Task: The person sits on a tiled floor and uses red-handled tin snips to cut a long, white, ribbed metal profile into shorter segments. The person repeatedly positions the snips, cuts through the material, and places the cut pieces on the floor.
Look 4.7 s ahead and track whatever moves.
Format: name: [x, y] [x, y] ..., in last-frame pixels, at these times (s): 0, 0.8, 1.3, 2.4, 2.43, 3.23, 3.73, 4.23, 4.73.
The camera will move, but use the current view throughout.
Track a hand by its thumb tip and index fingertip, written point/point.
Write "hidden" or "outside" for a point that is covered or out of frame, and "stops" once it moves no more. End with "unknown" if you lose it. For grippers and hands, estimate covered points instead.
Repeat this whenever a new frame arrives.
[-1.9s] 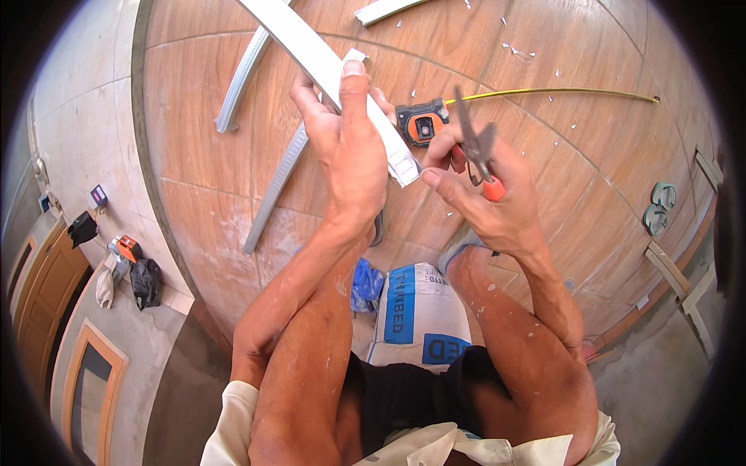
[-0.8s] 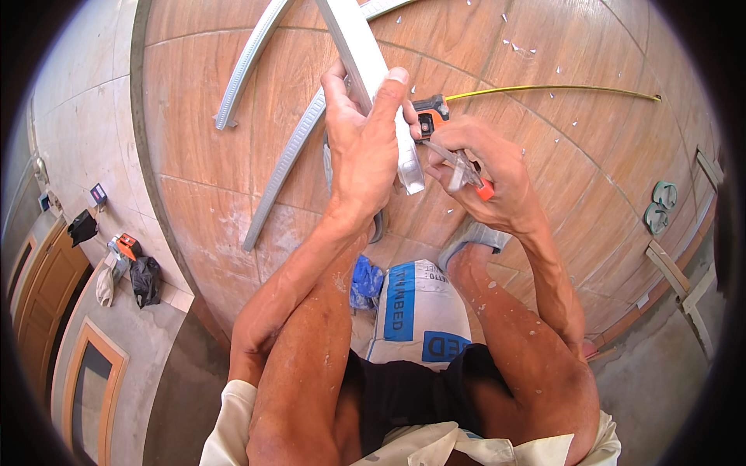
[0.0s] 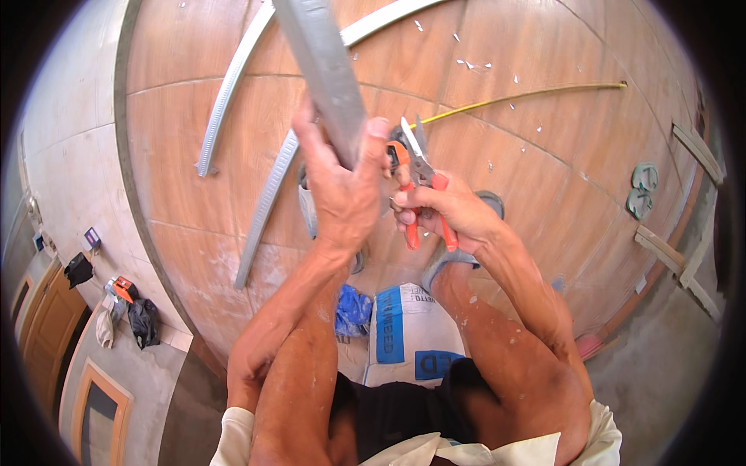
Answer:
red-handled tin snips: [424, 177] [456, 212] [444, 194] [489, 183] [493, 195] [463, 237] [458, 181] [479, 219] [485, 221]
white ribbed metal profile: [332, 76] [347, 85] [355, 94] [368, 104] [370, 105] [373, 110] [373, 109] [381, 109] [386, 106]
left hand: [382, 118]/[332, 91] [362, 103]/[329, 85] [369, 109]/[337, 88] [358, 107]/[380, 108] [363, 106]/[383, 108] [402, 107]/[359, 107] [403, 116]/[358, 104] [378, 106]/[397, 109] [397, 107]/[386, 97]
right hand: [401, 196]/[402, 189] [400, 214]/[420, 181] [404, 207]/[408, 182] [438, 179]/[450, 157] [439, 186]/[452, 164] [417, 228]/[423, 209] [423, 190]/[424, 170] [417, 234]/[446, 199] [432, 208]/[447, 198]

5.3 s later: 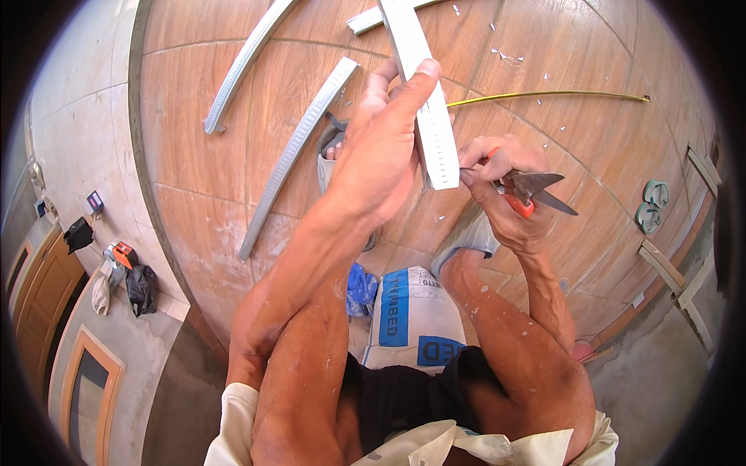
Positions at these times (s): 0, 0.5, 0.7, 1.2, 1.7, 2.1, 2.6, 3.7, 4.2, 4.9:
red-handled tin snips: [521, 189] [533, 175] [528, 175] [528, 168] [531, 161] [533, 164] [571, 175] [566, 130] [544, 123] [537, 124]
white ribbed metal profile: [420, 72] [427, 60] [423, 59] [425, 61] [430, 65] [436, 78] [467, 77] [339, 112] [326, 134] [366, 114]
left hand: [421, 65]/[425, 73] [438, 183]/[418, 145] [430, 182]/[417, 154] [424, 176]/[423, 154] [413, 182]/[426, 167] [418, 200]/[427, 188] [450, 240]/[454, 205] [446, 101]/[414, 81] [447, 131]/[407, 102] [339, 135]/[337, 136]
right hand: [459, 179]/[485, 163] [469, 164]/[492, 158] [468, 165]/[491, 155] [468, 163]/[490, 157] [480, 170]/[495, 167] [484, 192]/[508, 183] [518, 214]/[545, 204] [538, 119]/[524, 101] [504, 129]/[507, 95] [501, 119]/[509, 97]

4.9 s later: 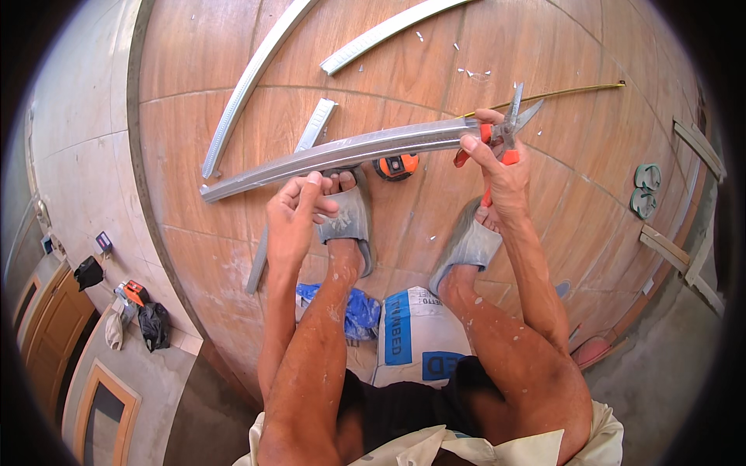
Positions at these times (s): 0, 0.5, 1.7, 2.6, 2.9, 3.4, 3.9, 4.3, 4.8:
red-handled tin snips: [505, 136] [513, 136] [494, 165] [501, 166] [519, 158] [498, 175] [447, 182] [482, 145] [439, 127]
white ribbed metal profile: [344, 153] [342, 156] [255, 174] [244, 183] stops
white ribbed metal profile: [286, 186] [286, 186] [286, 186] [273, 201] [274, 219] [269, 186] [343, 107] [332, 113] [322, 129]
left hand: [322, 175]/[323, 174] [417, 163]/[394, 126] [315, 117]/[291, 113] [294, 206]/[274, 191] [307, 209]/[299, 185] [364, 185]/[382, 169] [362, 141]/[342, 113] [390, 133]/[384, 129] [403, 157]/[385, 139]
right hand: [467, 139]/[476, 115] [472, 146]/[480, 121] [479, 165]/[486, 161] [488, 161]/[496, 158] [507, 152]/[504, 151] [473, 183]/[477, 152] [420, 202]/[426, 183] [464, 137]/[444, 132] [428, 129]/[406, 111]

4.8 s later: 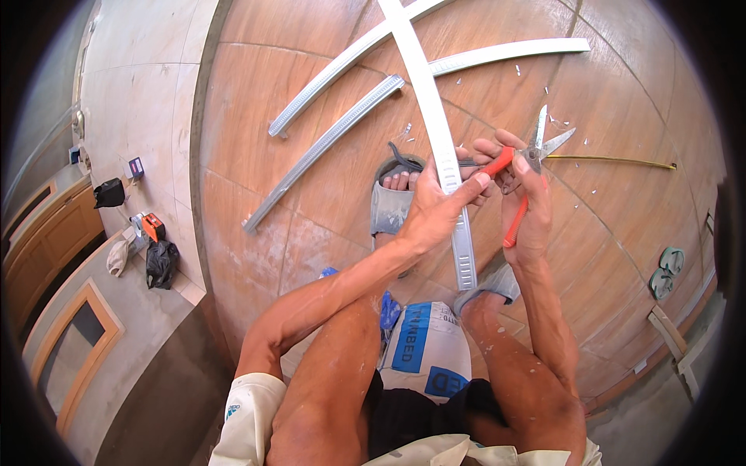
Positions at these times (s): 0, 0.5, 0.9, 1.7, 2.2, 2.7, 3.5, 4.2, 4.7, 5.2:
red-handled tin snips: [528, 161] [574, 178] [541, 233] [487, 261] [485, 262] [483, 262] [476, 265] [475, 267] [480, 260] [488, 252]
white ribbed metal profile: [437, 126] [460, 123] [404, 106] [409, 109] [411, 118] [408, 120] [406, 122] [410, 121] [404, 117] [367, 104]
left hand: [486, 176]/[468, 154] [481, 157]/[462, 136] [382, 84]/[423, 107] [370, 71]/[412, 83] [367, 73]/[408, 84] [355, 74]/[403, 81] [355, 74]/[395, 81] [364, 69]/[407, 60] [357, 70]/[391, 78] [356, 78]/[355, 85]
right hand: [521, 159]/[501, 136] [549, 188]/[539, 161] [520, 249]/[516, 230] [479, 286]/[480, 272] [475, 280]/[484, 284] [471, 281]/[481, 290] [465, 283]/[477, 294] [463, 286]/[481, 299] [468, 279]/[479, 283] [475, 269]/[482, 273]

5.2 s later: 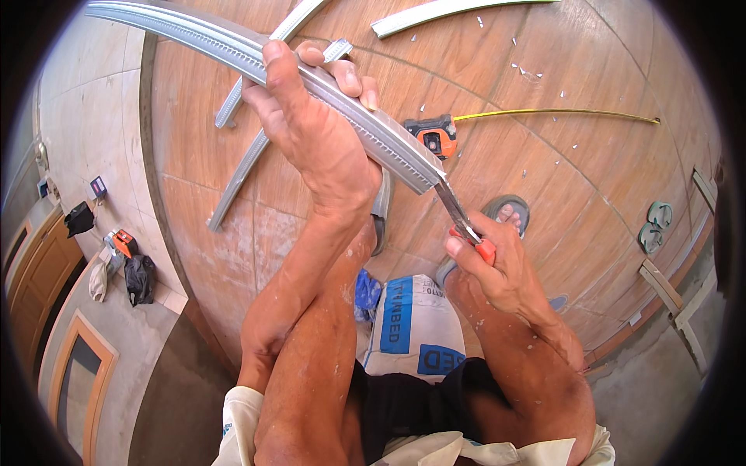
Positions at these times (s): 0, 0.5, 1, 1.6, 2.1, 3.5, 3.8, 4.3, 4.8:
red-handled tin snips: [464, 223] [464, 218] [464, 217] [467, 219] [465, 220] [447, 242] stops
white ribbed metal profile: [286, 72] [275, 74] [275, 77] [263, 81] [260, 80] [345, 78] [340, 82] [340, 81] [343, 76]
left hand: [271, 45]/[282, 55] [262, 55]/[284, 66] [264, 55]/[283, 66] [256, 63]/[256, 63] [257, 58]/[284, 67] [272, 42]/[332, 24] [262, 40]/[318, 14] [274, 41]/[324, 17] [284, 38]/[340, 38]
right hand: [450, 245]/[460, 246] [450, 241]/[458, 247] [449, 239]/[460, 246] [452, 235]/[467, 248] [452, 237]/[466, 248] [437, 264]/[455, 266] [436, 262]/[455, 267] stops

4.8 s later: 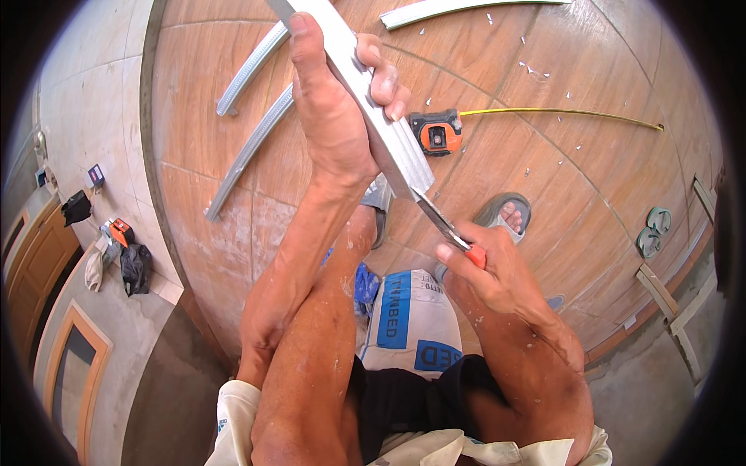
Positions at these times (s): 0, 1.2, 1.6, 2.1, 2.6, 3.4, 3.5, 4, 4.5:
red-handled tin snips: [450, 233] [462, 212] [462, 213] [454, 218] [450, 231] [444, 238] [443, 236] stops
white ribbed metal profile: [350, 68] [273, 77] [261, 75] [260, 70] [318, 75] [336, 74] [337, 74] [340, 73] [333, 74]
left hand: [292, 26]/[346, 30] [300, 32]/[271, 53] [300, 30]/[273, 54] [268, 35]/[273, 50] [270, 41]/[308, 17] [277, 47]/[328, 51] [279, 46]/[333, 51] [281, 46]/[336, 16] [261, 46]/[328, 48]
right hand: [439, 251]/[459, 257] [447, 231]/[465, 241] [449, 229]/[466, 239] [445, 237]/[450, 237] [441, 256]/[450, 250] [437, 260]/[456, 261] [437, 259]/[458, 261] [437, 256]/[458, 262] [439, 252]/[458, 259]

